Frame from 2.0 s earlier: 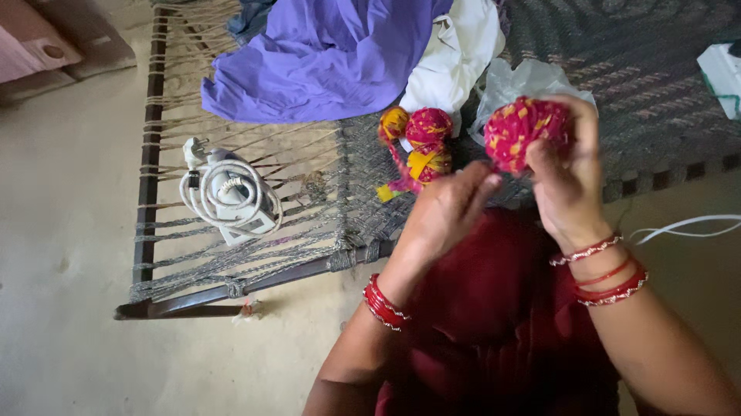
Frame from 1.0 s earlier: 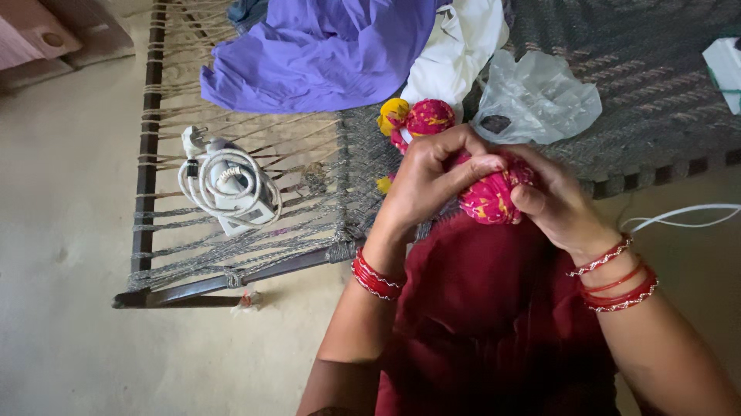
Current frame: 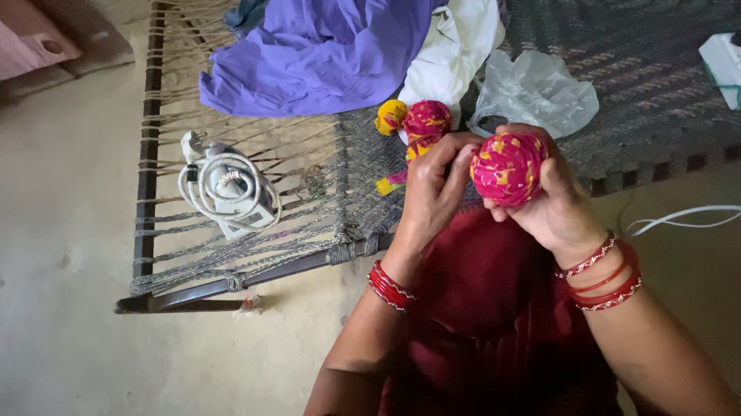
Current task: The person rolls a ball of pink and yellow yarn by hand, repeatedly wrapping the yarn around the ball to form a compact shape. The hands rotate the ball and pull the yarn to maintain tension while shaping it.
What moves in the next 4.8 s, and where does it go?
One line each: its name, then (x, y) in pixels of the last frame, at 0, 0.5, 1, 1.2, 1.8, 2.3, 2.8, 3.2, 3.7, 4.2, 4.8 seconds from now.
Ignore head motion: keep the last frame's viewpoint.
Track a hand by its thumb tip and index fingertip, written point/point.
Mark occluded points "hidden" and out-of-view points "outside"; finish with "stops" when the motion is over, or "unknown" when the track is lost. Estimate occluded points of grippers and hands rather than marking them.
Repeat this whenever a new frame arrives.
large pink and yellow yarn ball: (508, 169) (500, 162) (514, 150) (539, 130) (503, 165) (492, 201) (519, 160) (531, 149) (519, 157) (499, 204) (529, 164)
left hand: (475, 146)/(483, 141) (503, 200)/(479, 141) (493, 174)/(479, 143) (492, 172)/(480, 174) (497, 180)/(482, 172) (479, 159)/(477, 161) (476, 161)/(479, 162) (493, 175)/(492, 174) (512, 197)/(490, 193) (482, 165)/(477, 166) (485, 162)/(491, 159)
right hand: (554, 164)/(506, 132) (541, 169)/(499, 130) (537, 168)/(535, 117) (554, 151)/(561, 109) (483, 177)/(490, 138) (531, 195)/(482, 172) (573, 158)/(527, 126) (571, 162)/(553, 123) (500, 170)/(529, 131) (534, 195)/(491, 172) (579, 163)/(517, 130)

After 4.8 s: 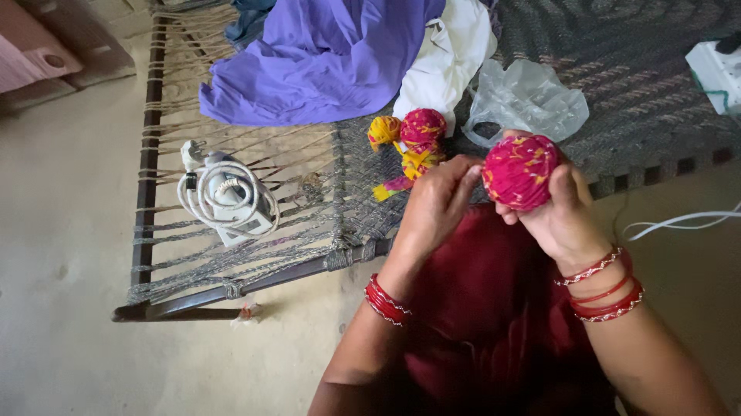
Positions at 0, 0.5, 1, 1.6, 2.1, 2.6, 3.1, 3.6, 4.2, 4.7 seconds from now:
large pink and yellow yarn ball: (521, 171) (524, 157) (512, 158) (518, 156) (504, 177) (487, 211) (509, 185) (506, 175) (526, 159) (535, 152)
small yellow and pink yarn ball: (384, 131) (386, 115) (386, 116) (386, 116) (371, 114) stops
left hand: (478, 170)/(485, 167) (490, 182)/(480, 183) (483, 187)/(478, 183) (493, 198)/(483, 189) (498, 197)/(476, 189) (488, 170)/(472, 172) (473, 164)/(481, 158) (502, 203)/(482, 150) (485, 177)/(485, 156) (511, 206)/(508, 192)
right hand: (569, 171)/(509, 138) (545, 172)/(541, 126) (493, 187)/(532, 126) (482, 184)/(531, 124) (489, 186)/(490, 143) (511, 194)/(473, 176) (563, 159)/(493, 170) (564, 166)/(508, 135) (550, 172)/(542, 126) (523, 170)/(559, 120)

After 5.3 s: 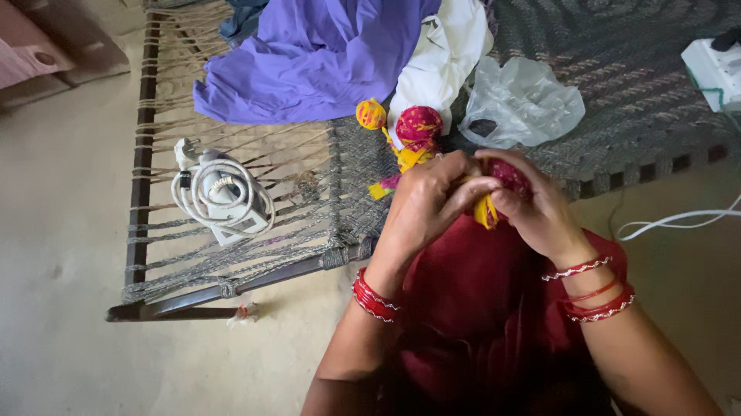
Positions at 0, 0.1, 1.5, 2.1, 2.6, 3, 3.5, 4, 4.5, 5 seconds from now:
large pink and yellow yarn ball: (498, 191) (493, 197) (497, 179) (525, 161) (514, 154) (488, 210) (519, 168) (530, 149) (489, 197) (488, 203)
left hand: (494, 186)/(472, 181) (491, 185)/(470, 183) (484, 172)/(478, 146) (477, 171)/(478, 172) (505, 199)/(497, 190) (480, 169)/(467, 175) (481, 164)/(480, 164) (511, 214)/(505, 203) (491, 171)/(476, 172) (481, 156)/(475, 162)
right hand: (493, 194)/(485, 155) (499, 193)/(479, 169) (513, 184)/(494, 149) (554, 173)/(544, 120) (496, 166)/(531, 123) (517, 202)/(485, 173) (562, 178)/(531, 134) (538, 161)/(555, 128) (504, 197)/(490, 165) (524, 192)/(487, 164)

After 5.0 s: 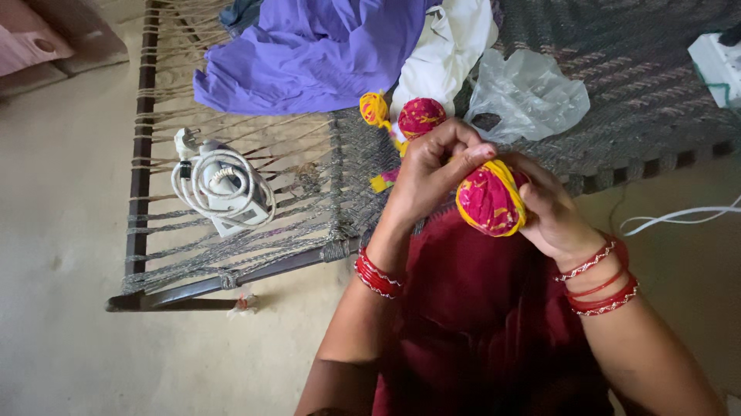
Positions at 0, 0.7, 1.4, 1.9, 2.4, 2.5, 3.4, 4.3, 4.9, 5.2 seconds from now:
large pink and yellow yarn ball: (492, 198) (510, 174) (508, 193) (551, 136) (510, 164) (498, 190) (554, 140) (497, 203) (520, 181) (504, 178)
small yellow and pink yarn ball: (373, 109) (373, 109) (373, 109) (369, 120) (362, 120) (362, 120) (360, 116) (357, 129) stops
left hand: (487, 150)/(480, 155) (520, 207)/(498, 139) (474, 156)/(473, 157) (495, 176)/(485, 179) (493, 173)/(484, 175) (482, 157)/(468, 164) (508, 189)/(498, 189) (496, 159)/(485, 162) (524, 237)/(506, 136) (518, 221)/(484, 148)
right hand: (529, 187)/(491, 159) (560, 159)/(507, 155) (530, 197)/(501, 159) (569, 160)/(578, 113) (503, 182)/(514, 130) (499, 200)/(491, 160) (571, 151)/(580, 120) (528, 194)/(495, 160) (561, 157)/(518, 146) (552, 174)/(502, 150)

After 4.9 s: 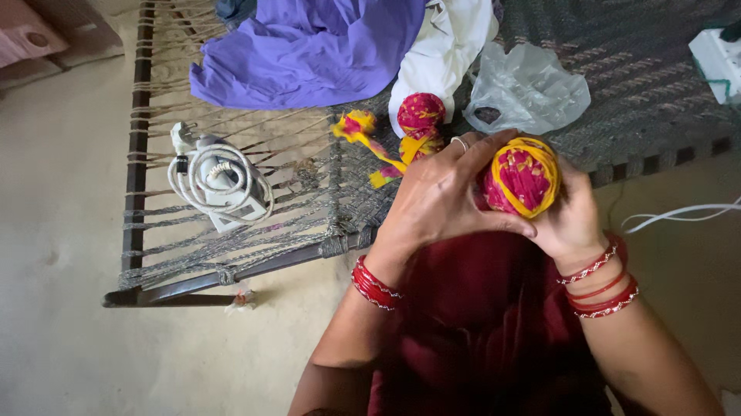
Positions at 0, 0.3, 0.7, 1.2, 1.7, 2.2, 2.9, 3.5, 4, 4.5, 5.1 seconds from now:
large pink and yellow yarn ball: (521, 177) (505, 175) (514, 176) (521, 181) (535, 150) (508, 144) (507, 187) (530, 146) (512, 143) (489, 211) (507, 190)
small yellow and pink yarn ball: (357, 125) (357, 125) (357, 125) (357, 125) (362, 131) (375, 135) (385, 134) (387, 134) (385, 134) (388, 134) (391, 134)
left hand: (525, 234)/(508, 131) (519, 217)/(485, 144) (517, 219)/(489, 149) (475, 146)/(472, 149) (495, 172)/(491, 173) (510, 182)/(503, 174) (484, 144)/(481, 153) (488, 166)/(476, 171) (499, 184)/(494, 173) (485, 167)/(470, 172) (481, 150)/(485, 149)
right hand: (562, 153)/(519, 142) (554, 170)/(503, 146) (519, 197)/(509, 139) (544, 196)/(521, 139) (554, 171)/(550, 112) (491, 171)/(524, 106) (547, 190)/(506, 144) (555, 167)/(556, 108) (503, 170)/(530, 105) (516, 204)/(476, 174) (550, 183)/(505, 149)

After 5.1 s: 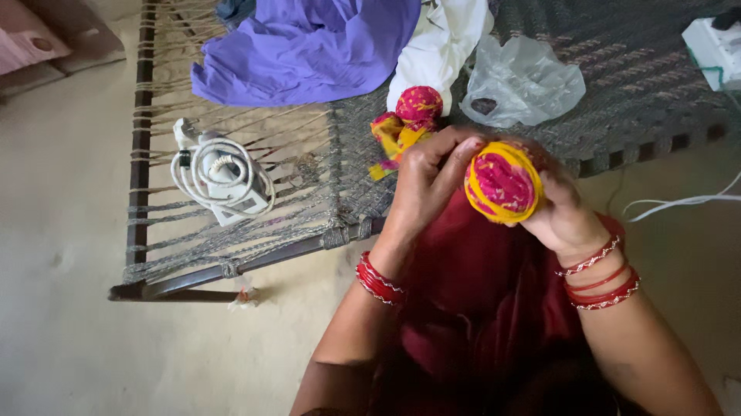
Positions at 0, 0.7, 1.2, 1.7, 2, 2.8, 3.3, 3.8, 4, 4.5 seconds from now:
large pink and yellow yarn ball: (502, 181) (549, 149) (551, 139) (552, 132) (533, 142) (516, 207) (525, 190) (529, 170) (516, 164) (525, 179)
left hand: (476, 142)/(481, 141) (499, 159)/(493, 159) (506, 168)/(496, 167) (510, 184)/(510, 172) (509, 195)/(503, 180) (493, 162)/(494, 161) (494, 152)/(504, 147) (523, 208)/(496, 139) (510, 198)/(486, 134) (484, 148)/(490, 141)
right hand: (544, 173)/(500, 141) (587, 167)/(551, 127) (561, 170)/(583, 115) (523, 169)/(591, 110) (509, 163)/(563, 112) (552, 187)/(506, 170) (567, 173)/(517, 145) (597, 140)/(521, 146) (570, 144)/(525, 137) (557, 181)/(519, 145)

